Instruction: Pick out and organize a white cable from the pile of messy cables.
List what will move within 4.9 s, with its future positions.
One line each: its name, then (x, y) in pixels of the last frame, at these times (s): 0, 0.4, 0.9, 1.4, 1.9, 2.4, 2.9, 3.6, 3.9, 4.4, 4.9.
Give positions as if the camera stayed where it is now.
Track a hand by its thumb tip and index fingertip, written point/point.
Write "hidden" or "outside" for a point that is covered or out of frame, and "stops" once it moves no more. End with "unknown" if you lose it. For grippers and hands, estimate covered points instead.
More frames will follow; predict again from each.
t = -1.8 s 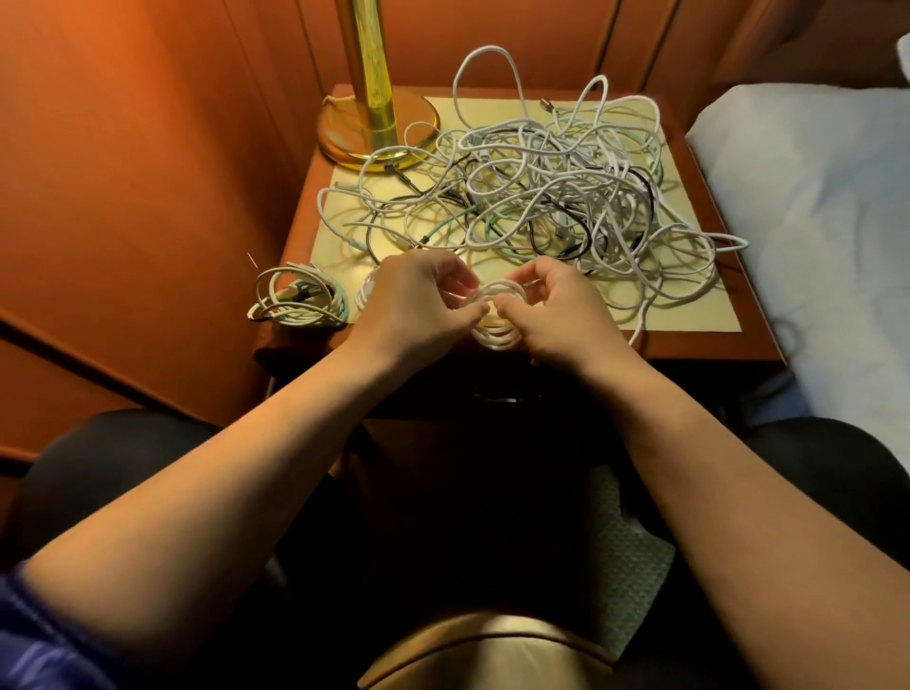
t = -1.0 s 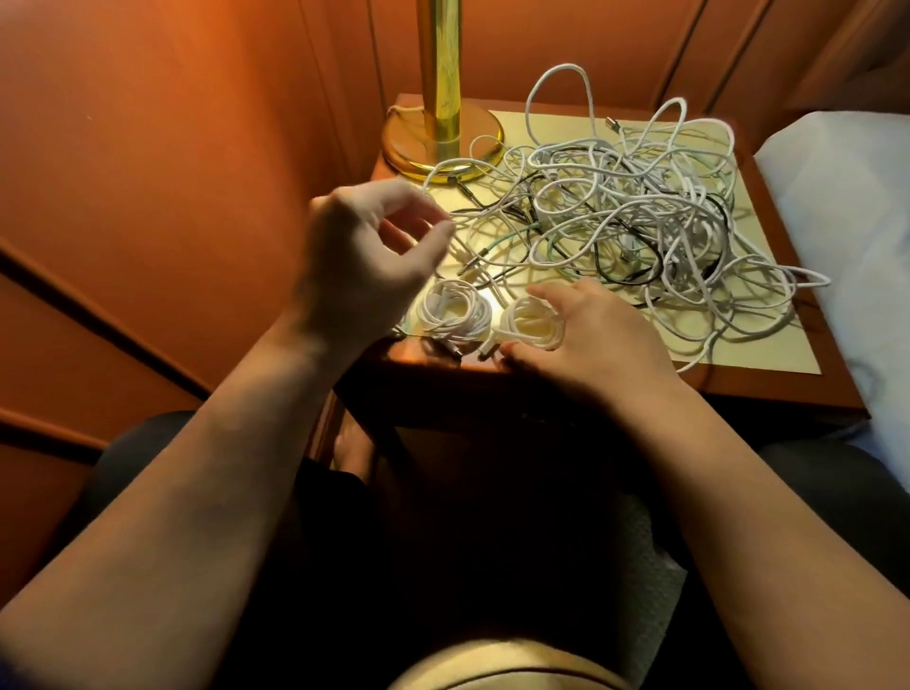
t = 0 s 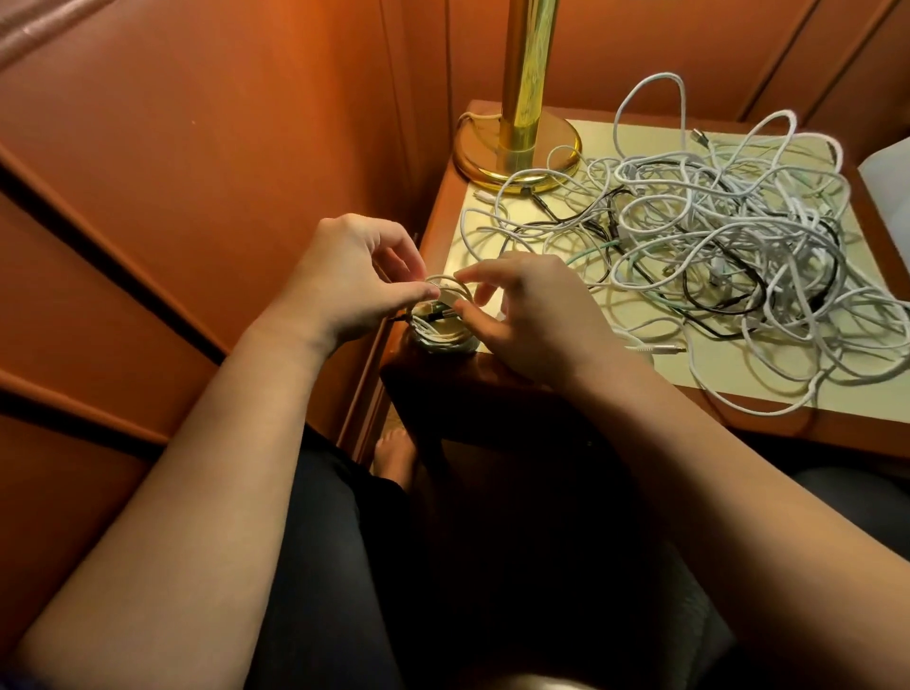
coiled pale green and cream cable bundle: (442, 319) (442, 316) (438, 318) (440, 314) (437, 315) (433, 316) (432, 316) (463, 313) stops
white USB cable: (810, 390) (810, 390) (810, 390) (810, 390) (810, 390) (810, 390) (810, 390) (810, 390) (810, 390) (726, 377) (751, 262)
left hand: (440, 292)/(425, 277) (436, 275)/(432, 276) (435, 267)/(426, 271) (435, 271)/(436, 279) (426, 276)/(427, 289) (429, 282)/(420, 293) (414, 305)/(424, 292) (453, 237)/(455, 243) (566, 289)/(563, 286) (644, 307)/(634, 305) (680, 281)/(671, 232)
right hand: (456, 298)/(454, 274) (460, 277)/(455, 276) (448, 288)/(447, 279) (455, 292)/(462, 281) (447, 298)/(447, 273) (453, 295)/(453, 284) (454, 288)/(460, 287) (560, 225)/(562, 225) (691, 252)/(695, 258) (708, 391)/(728, 390) (766, 254)/(764, 259)

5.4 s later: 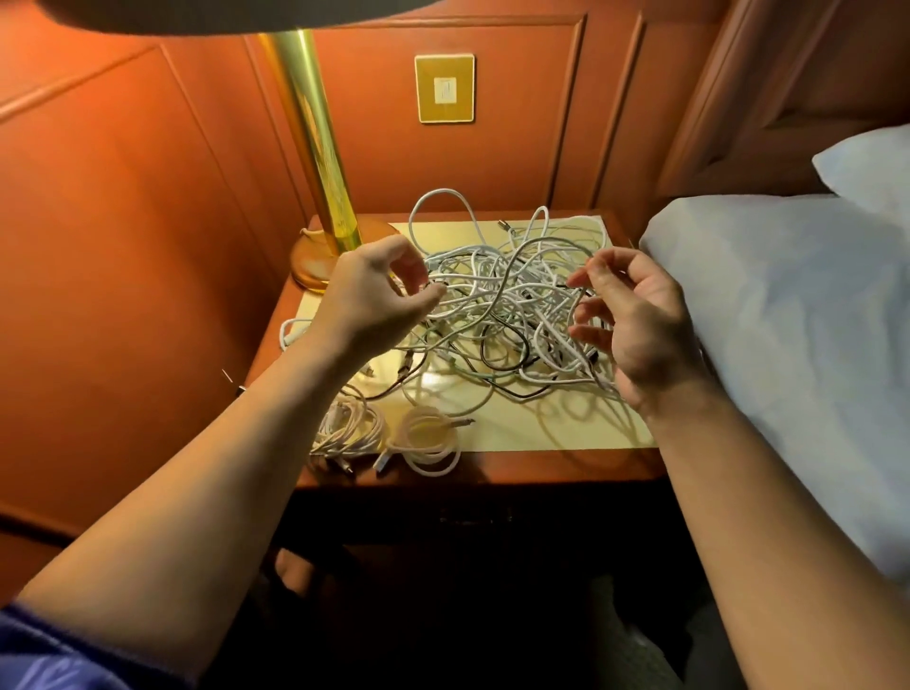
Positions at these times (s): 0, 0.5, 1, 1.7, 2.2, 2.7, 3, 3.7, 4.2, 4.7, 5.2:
white USB cable: (547, 242) (504, 229) (457, 222) (485, 142) (710, 299) (592, 267) (571, 230) (618, 245) (619, 212) (654, 253) (664, 221)
left hand: (446, 289)/(425, 281) (423, 255)/(414, 269) (387, 216)/(372, 230) (438, 219)/(436, 221) (570, 311)/(570, 337) (561, 240)/(572, 271) (510, 178)/(532, 208) (597, 306)/(602, 304) (570, 191)/(573, 194) (601, 318)/(608, 313) (619, 268)/(621, 264)
right hand: (593, 264)/(585, 263) (572, 283)/(565, 284) (594, 275)/(590, 272) (612, 271)/(608, 269) (616, 286)/(628, 269) (587, 325)/(590, 325) (582, 330)/(588, 329) (583, 322)/(584, 330) (577, 330)/(583, 334) (585, 333)/(583, 345) (573, 326)/(578, 326)

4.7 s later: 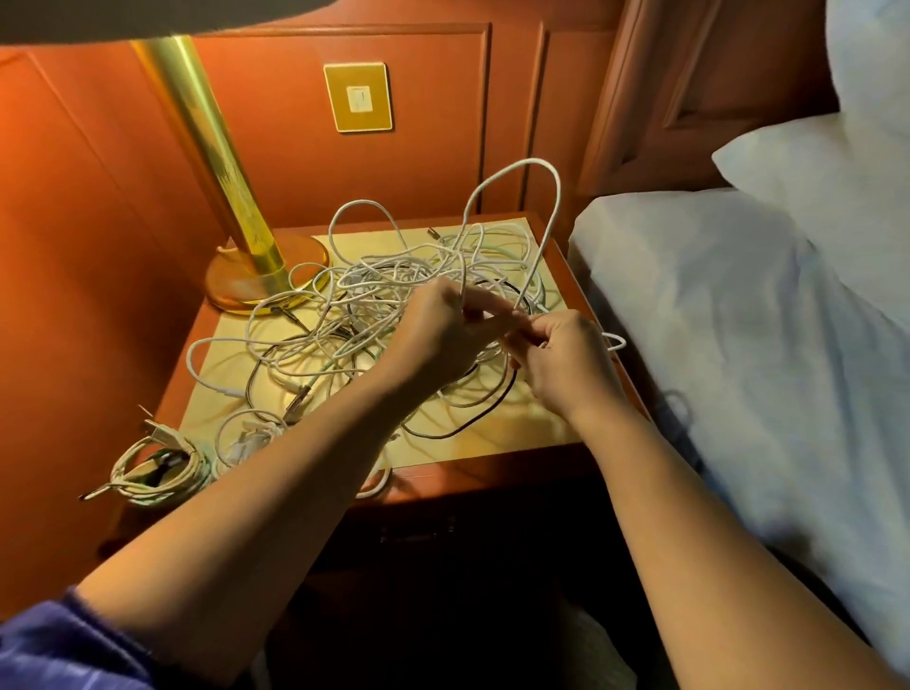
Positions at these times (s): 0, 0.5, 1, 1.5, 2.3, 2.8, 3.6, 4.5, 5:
white USB cable: (537, 256) (528, 227) (515, 262) (518, 255) (571, 246) (583, 265) outside (414, 612) (414, 514)
left hand: (515, 320)/(522, 314) (520, 271)/(523, 266) (522, 325)/(522, 317) (518, 280)/(515, 278) (513, 312)/(503, 294) (511, 325)/(497, 288) (417, 563)/(389, 643) (378, 588)/(380, 624) (387, 539)/(354, 596)
right hand: (506, 336)/(505, 347) (493, 329)/(499, 329) (506, 340)/(504, 356) (494, 334)/(498, 332) (544, 270)/(523, 318) (556, 279)/(529, 329) outside (387, 614)/(383, 615) (443, 487)/(448, 535)

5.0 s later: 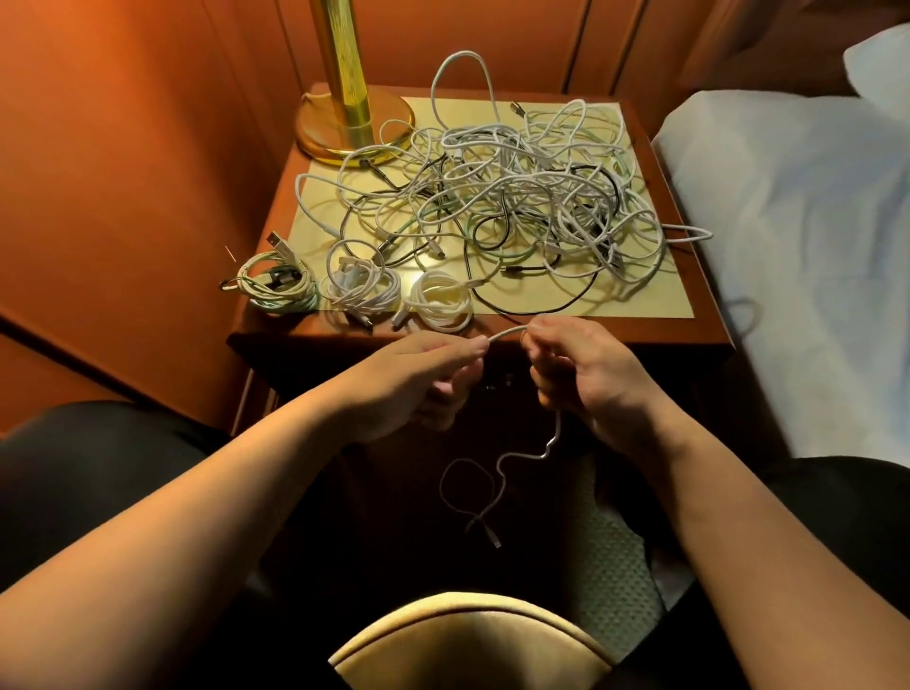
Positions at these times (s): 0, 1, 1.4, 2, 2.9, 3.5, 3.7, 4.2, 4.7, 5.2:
white USB cable: (512, 333) (482, 365) (480, 394) (499, 370) (464, 365) (487, 386) (480, 391) (480, 368) (487, 387) (479, 370)
left hand: (489, 348)/(459, 384) (489, 333)/(480, 394) (486, 322)/(474, 380) (494, 334)/(492, 399) (461, 301)/(514, 328) (509, 341)/(530, 396) (495, 334)/(539, 355) (489, 344)/(501, 374) (512, 380)/(544, 387) (494, 351)/(522, 339)
right hand: (533, 321)/(538, 355) (496, 348)/(493, 367) (471, 371)/(469, 403) (511, 346)/(513, 370) (482, 404)/(487, 452) (522, 336)/(501, 346) (480, 400)/(487, 436) (520, 374)/(531, 417) (526, 342)/(515, 365) (491, 425)/(484, 452)

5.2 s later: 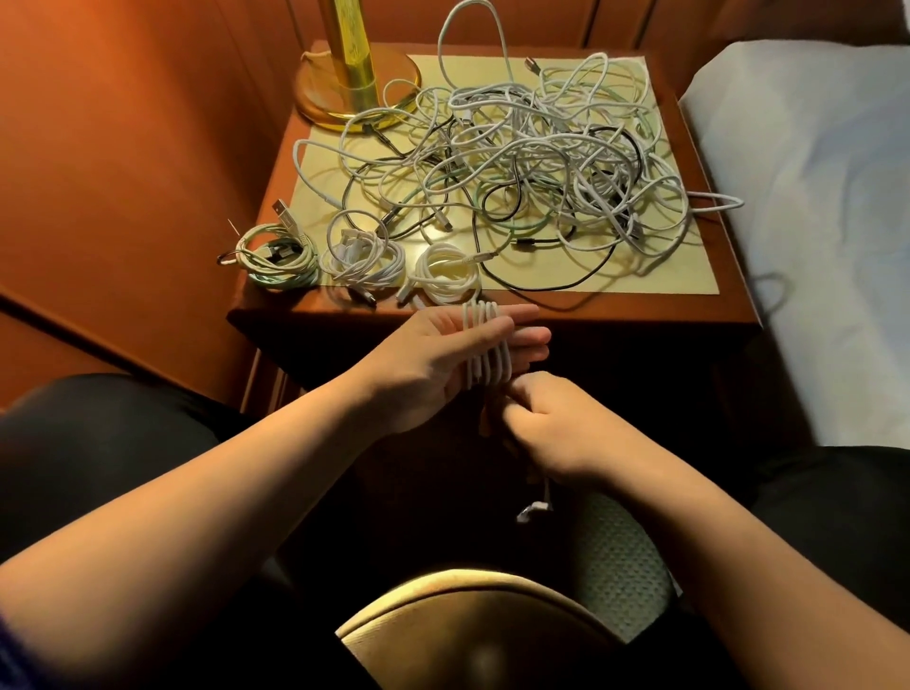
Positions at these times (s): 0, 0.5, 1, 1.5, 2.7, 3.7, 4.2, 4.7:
white USB cable: (486, 349) (500, 356) (498, 360) (490, 342) (464, 307) (486, 347) (455, 328) (470, 344)
left hand: (502, 328)/(532, 316) (519, 310)/(531, 376) (503, 314)/(473, 353) (493, 267)/(476, 344) (439, 240)/(407, 293) (474, 277)/(474, 341) (443, 255)/(426, 310) (465, 271)/(443, 325)
right hand: (497, 406)/(490, 433) (537, 320)/(533, 355) (502, 334)/(490, 341) (506, 335)/(511, 346) (541, 304)/(518, 301) (462, 395)/(460, 391) (480, 476)/(495, 469) (480, 459)/(476, 416)

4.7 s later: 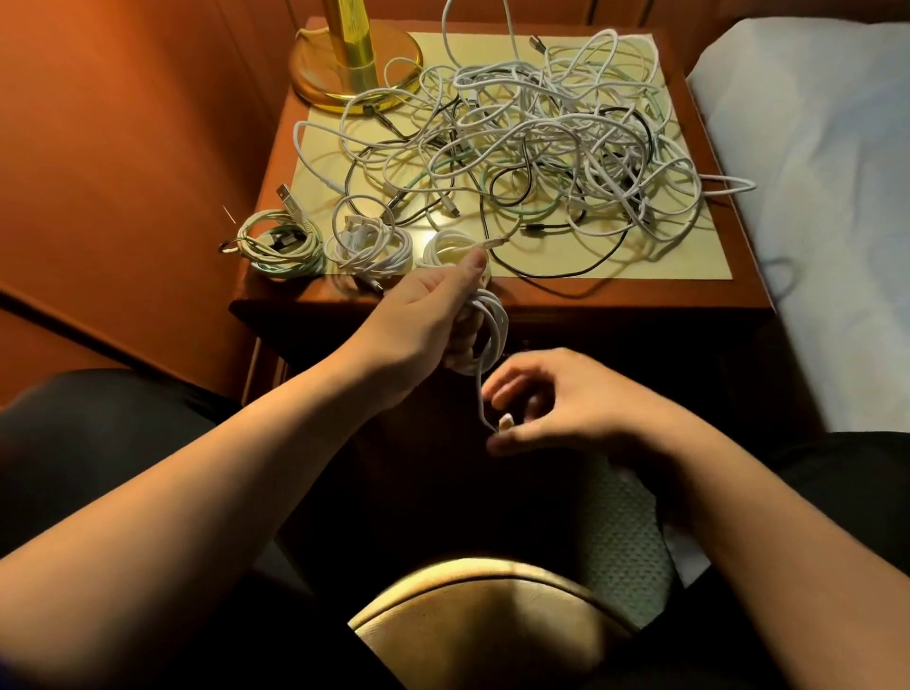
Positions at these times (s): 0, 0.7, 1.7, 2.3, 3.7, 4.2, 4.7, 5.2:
white USB cable: (483, 333) (501, 360) (575, 299) (560, 381) (558, 401) (546, 405) (538, 380) (568, 372)
left hand: (479, 257)/(458, 314) (506, 281)/(507, 311) (520, 338)/(538, 336) (522, 358)/(532, 348) (518, 386)/(528, 382) (505, 379)/(505, 375) (483, 350)/(479, 382) (513, 392)/(519, 400)
right hand: (494, 450)/(488, 406) (516, 293)/(530, 354) (623, 238)/(638, 294) (561, 313)/(556, 352) (567, 357)/(546, 379) (556, 363)/(554, 380) (558, 341)/(551, 363) (587, 332)/(593, 349)

